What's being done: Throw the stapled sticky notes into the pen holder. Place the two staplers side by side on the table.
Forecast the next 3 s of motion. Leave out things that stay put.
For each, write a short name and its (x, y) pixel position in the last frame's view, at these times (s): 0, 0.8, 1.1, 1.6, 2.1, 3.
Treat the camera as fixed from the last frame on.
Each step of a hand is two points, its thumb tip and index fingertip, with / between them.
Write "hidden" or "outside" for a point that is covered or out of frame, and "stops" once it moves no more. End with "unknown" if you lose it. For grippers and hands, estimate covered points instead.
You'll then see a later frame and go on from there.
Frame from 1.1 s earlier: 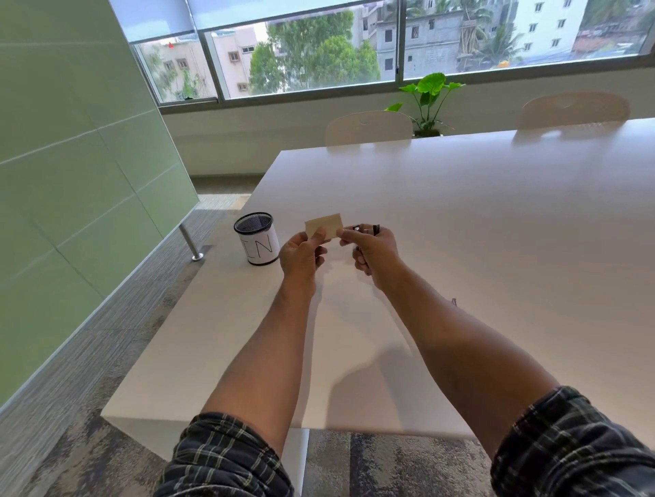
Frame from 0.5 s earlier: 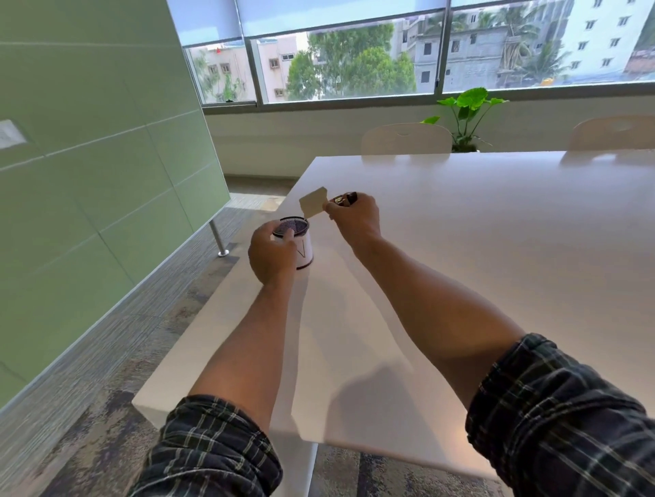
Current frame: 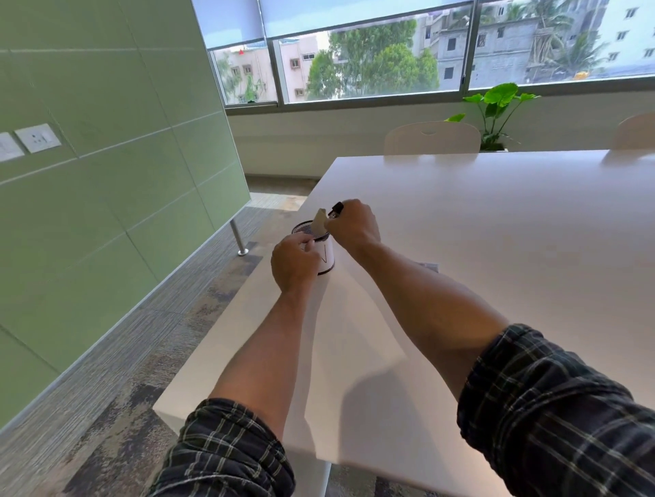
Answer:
silver stapler with black tip: (336, 210) (372, 227) (413, 260) (446, 312) (450, 348) (441, 363)
left hand: (308, 243)/(311, 237) (359, 214)/(357, 226) (404, 236)/(401, 241) (442, 286)/(443, 290) (450, 319)/(445, 322) (442, 341)/(441, 337)
right hand: (337, 226)/(340, 226) (378, 217)/(372, 232) (409, 234)/(401, 246) (452, 293)/(450, 297) (458, 335)/(458, 330) (448, 346)/(451, 337)

